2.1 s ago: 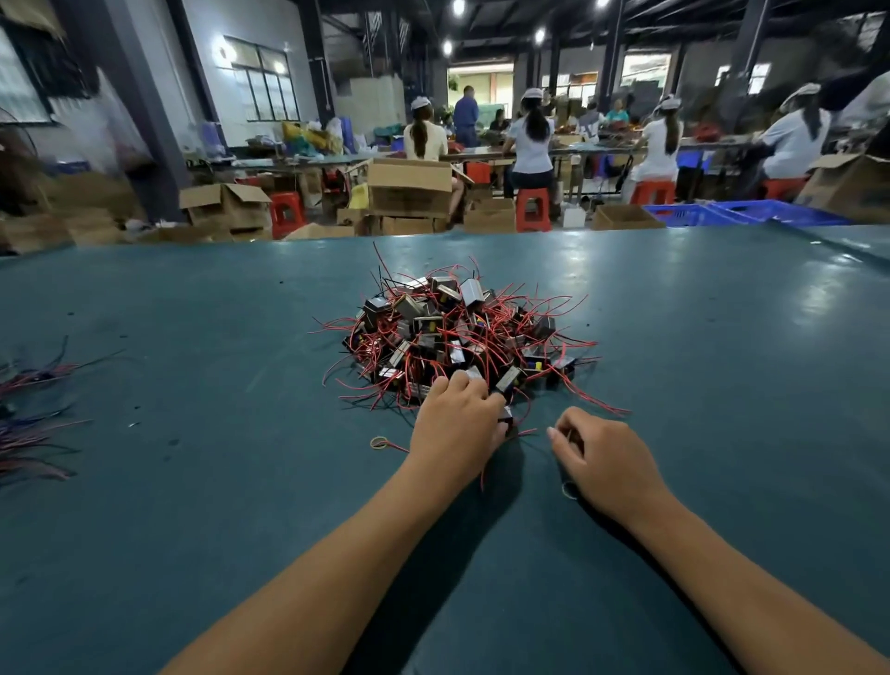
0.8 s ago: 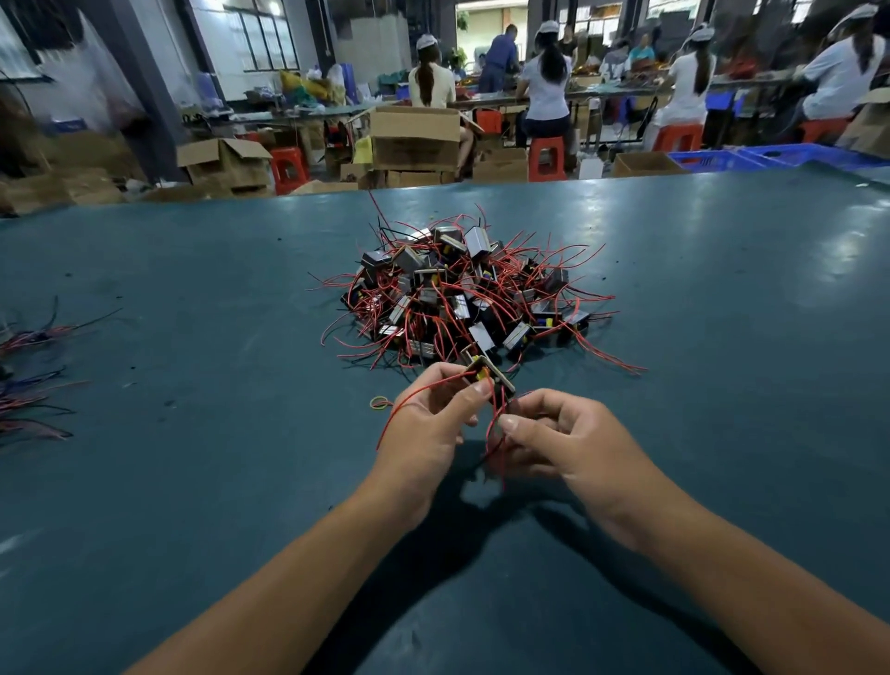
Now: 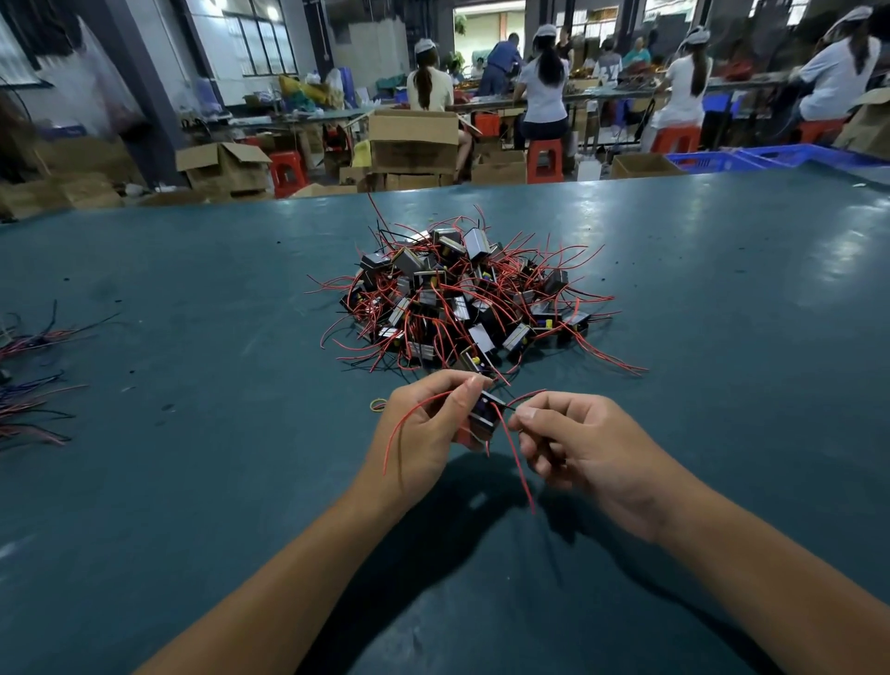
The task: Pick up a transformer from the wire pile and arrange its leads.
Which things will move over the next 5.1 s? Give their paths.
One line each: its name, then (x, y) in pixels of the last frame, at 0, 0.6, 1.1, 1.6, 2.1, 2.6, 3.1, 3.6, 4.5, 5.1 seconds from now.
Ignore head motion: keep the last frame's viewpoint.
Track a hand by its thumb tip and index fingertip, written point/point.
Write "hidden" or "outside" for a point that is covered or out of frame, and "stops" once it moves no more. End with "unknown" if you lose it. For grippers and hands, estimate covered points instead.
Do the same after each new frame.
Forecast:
small black transformer with red and black leads: (480, 418) (486, 433) (489, 442) (490, 468) (488, 480) (482, 485) (474, 486) (450, 481) (452, 485) (442, 477)
small black transformer with red and black leads: (476, 365) (476, 365) (476, 365) (476, 365) (476, 365) (476, 365) (476, 365) (476, 365) (473, 358) (552, 353)
left hand: (476, 381)/(490, 390) (482, 391)/(487, 412) (489, 405)/(493, 420) (469, 464)/(486, 457) (527, 459)/(514, 443) (514, 476)/(504, 465) (497, 460)/(492, 466) (474, 463)/(465, 463) (470, 462)/(458, 458) (462, 454)/(448, 454)
right hand: (513, 410)/(511, 430) (509, 440)/(521, 442) (525, 439)/(528, 451) (529, 455)/(525, 471) (515, 468)/(520, 482) (536, 471)/(544, 485) (559, 465)/(567, 474) (548, 461)/(567, 473) (462, 355)/(497, 361) (557, 345)/(562, 366)

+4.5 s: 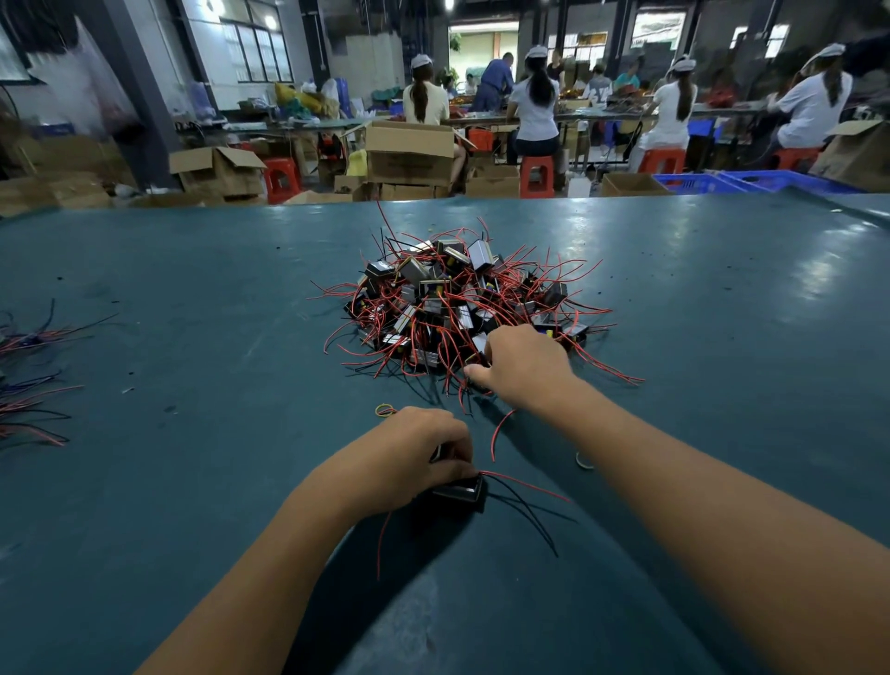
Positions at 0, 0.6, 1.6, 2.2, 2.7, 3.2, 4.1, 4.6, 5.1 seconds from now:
small black transformer with red and black leads: (481, 365) (566, 359) (527, 411) (524, 427) (541, 437) (545, 438) (564, 439) (580, 452) (576, 454)
yellow rubber band: (585, 461) (585, 461) (587, 461) (590, 351) stops
left hand: (476, 467)/(464, 463) (469, 459)/(454, 458) (538, 433)/(527, 407) (528, 447)/(515, 416) (536, 456)/(519, 421) (514, 422)/(507, 423) (513, 446)/(504, 443) (513, 495)/(515, 474) (511, 449)/(503, 449)
right hand: (466, 362)/(501, 368) (564, 353)/(568, 373) (572, 405)/(577, 431) (686, 343)/(660, 334) (552, 453)/(550, 424) (560, 459)/(559, 428) (573, 453)/(580, 434) (554, 450)/(558, 435) (550, 450)/(557, 451)

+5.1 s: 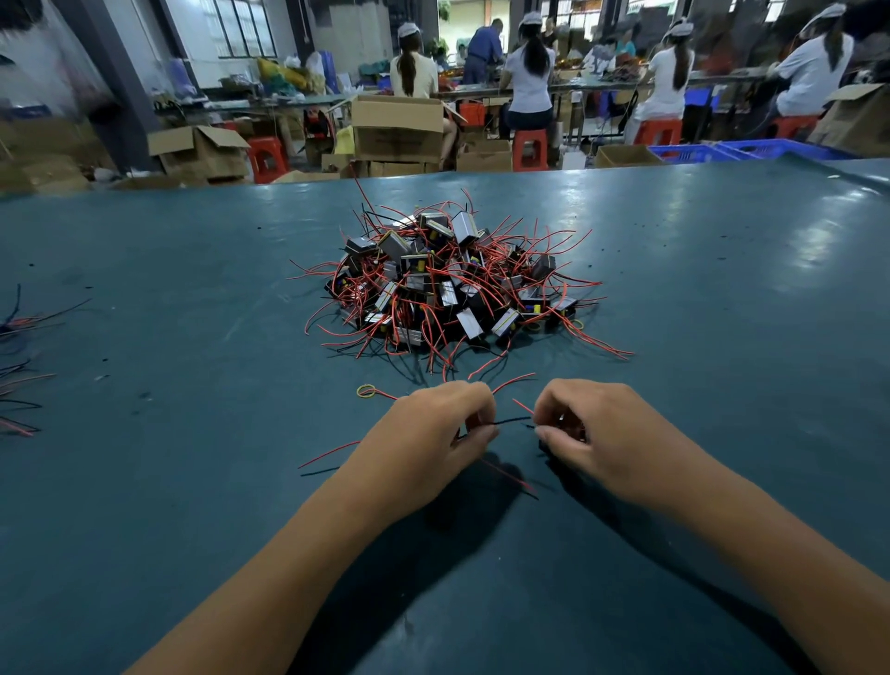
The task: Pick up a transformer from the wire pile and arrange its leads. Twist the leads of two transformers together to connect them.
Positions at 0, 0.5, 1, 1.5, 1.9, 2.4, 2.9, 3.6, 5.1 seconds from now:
small black transformer with red and black leads: hidden hidden hidden hidden (438, 475) (440, 477) (450, 476) (359, 411) hidden
small black transformer with red and black leads: (562, 431) (550, 437) (549, 443) (549, 450) (550, 455) (547, 456) (550, 455) (554, 457) (569, 426)
small black transformer with red and black leads: (506, 323) (506, 323) (506, 323) (506, 323) (506, 323) (506, 323) (506, 323) (506, 323) (460, 400)
left hand: (494, 429)/(485, 429) (500, 422)/(495, 428) (492, 420)/(494, 420) (498, 417)/(503, 419) (501, 424)/(504, 424) (496, 422)/(503, 424) (466, 423)/(462, 407) (371, 405)/(382, 375) (454, 397)/(452, 395)
right hand: (536, 429)/(542, 429) (533, 428)/(537, 433) (533, 417)/(533, 424) (524, 415)/(527, 412) (519, 414)/(525, 426) (519, 410)/(517, 423) (535, 400)/(539, 414) (550, 387)/(561, 404) (537, 438)/(561, 419)

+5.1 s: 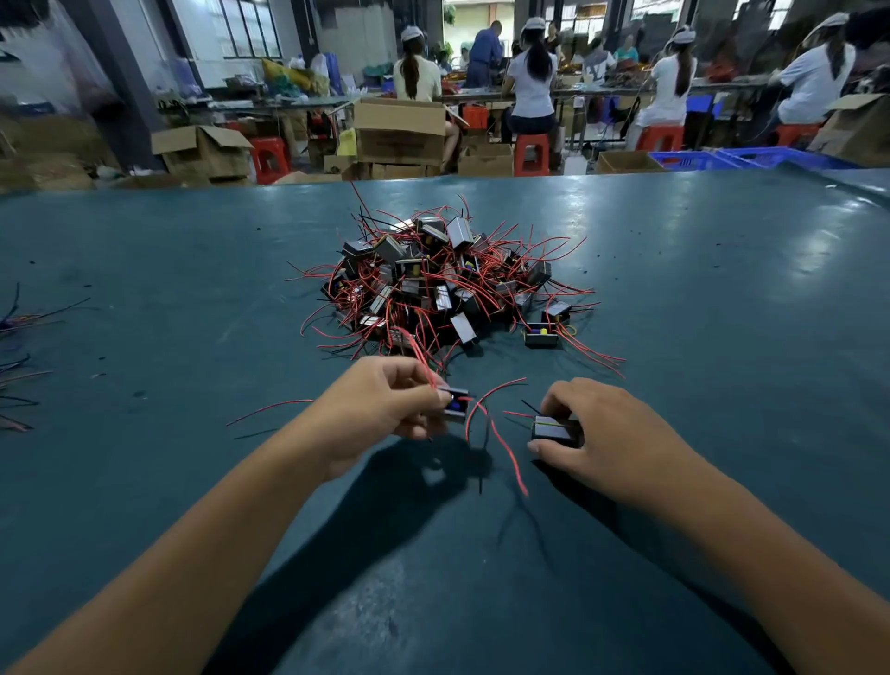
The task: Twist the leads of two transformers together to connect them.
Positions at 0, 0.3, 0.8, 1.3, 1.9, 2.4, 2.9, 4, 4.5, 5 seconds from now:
small black transformer with red and black leads: (449, 404) (438, 438) (432, 454) (441, 457) (443, 461) (444, 464) (445, 462) (444, 466) (453, 464) (456, 461)
left hand: (444, 401)/(443, 399) (446, 431)/(423, 436) (436, 440)/(419, 403) (471, 461)/(464, 455) (474, 457)/(466, 445) (470, 449)/(468, 439) (474, 441)/(471, 438) (459, 421)/(452, 431) (450, 413)/(449, 410) (484, 449)/(475, 433)
right hand: (526, 442)/(549, 424) (528, 418)/(541, 416) (488, 461)/(503, 463) (521, 446)/(524, 462) (508, 417)/(529, 439) (496, 441)/(510, 438) (515, 451)/(507, 446) (519, 454)/(534, 461) (528, 446)/(550, 455) (524, 449)/(537, 457)

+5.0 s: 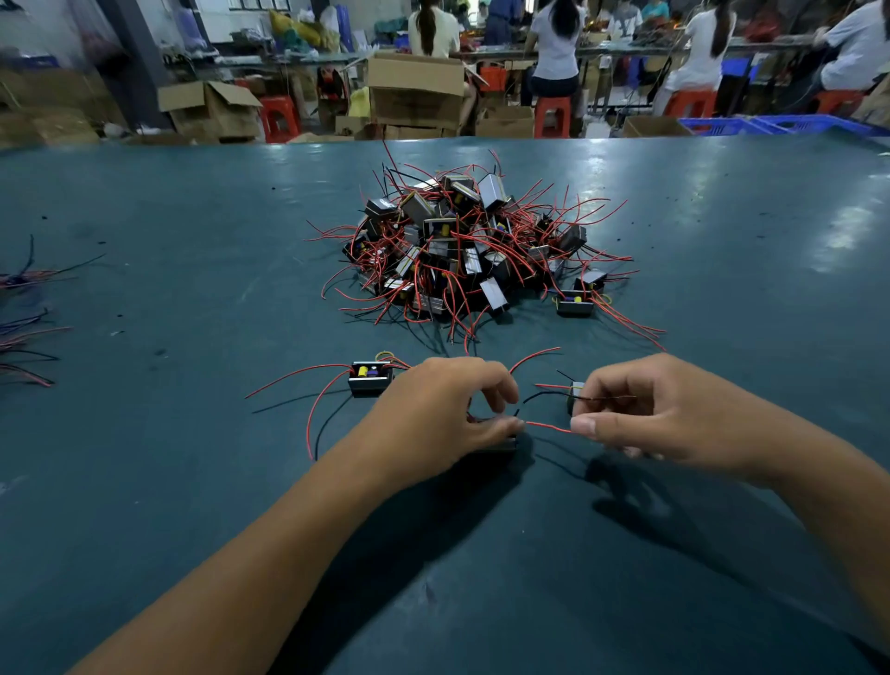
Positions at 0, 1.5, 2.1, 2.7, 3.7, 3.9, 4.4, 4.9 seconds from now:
small black transformer with red and black leads: (584, 398) (584, 398) (584, 398) (584, 398) (610, 421) (601, 438) (587, 425) (590, 422)
small black transformer with red and black leads: (492, 433) (482, 436) (486, 438) (489, 440) (471, 444) (472, 445) hidden hidden
left hand: (523, 422)/(513, 405) (497, 407)/(508, 388) (507, 394)/(498, 390) (537, 424)/(548, 399) (516, 398)/(516, 403) (511, 400)/(508, 408) (551, 407)/(544, 402) (538, 390)/(524, 397)
right hand: (575, 423)/(585, 432) (545, 379)/(535, 338) (537, 404)/(544, 405) (549, 409)/(551, 407) (566, 421)/(574, 422) (567, 411)/(578, 417) (566, 395)/(576, 399) (572, 392)/(576, 397)

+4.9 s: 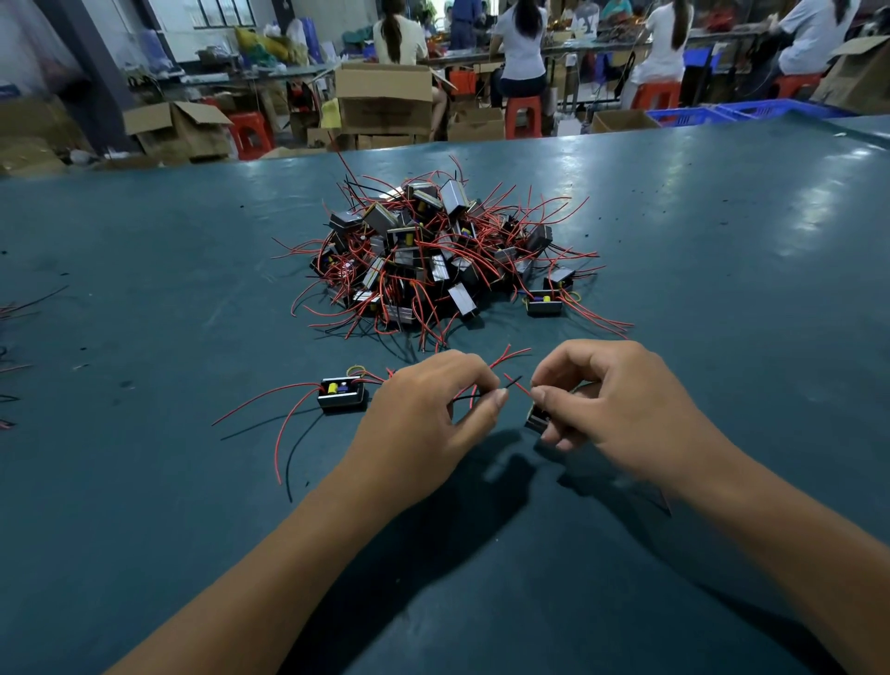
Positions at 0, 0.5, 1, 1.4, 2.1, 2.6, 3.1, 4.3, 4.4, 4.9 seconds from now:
small black transformer with red and black leads: (548, 422) (534, 410) (535, 414) (540, 418) (550, 434) (554, 430) (553, 433) (556, 435) stops
left hand: (501, 392)/(488, 401) (503, 392)/(492, 404) (501, 390)/(490, 405) (499, 388)/(488, 408) (499, 387)/(494, 395) (500, 389)/(496, 399) (498, 393)/(498, 401) (504, 392)/(501, 389) (504, 382)/(501, 371) (512, 398)/(507, 394)
right hand: (536, 392)/(539, 397) (527, 389)/(528, 388) (525, 384)/(520, 384) (522, 383)/(518, 390) (513, 383)/(513, 394) (519, 384)/(514, 385) (515, 385)/(513, 385) (513, 387)/(516, 392) (515, 391)/(516, 398) (520, 388)/(519, 392)

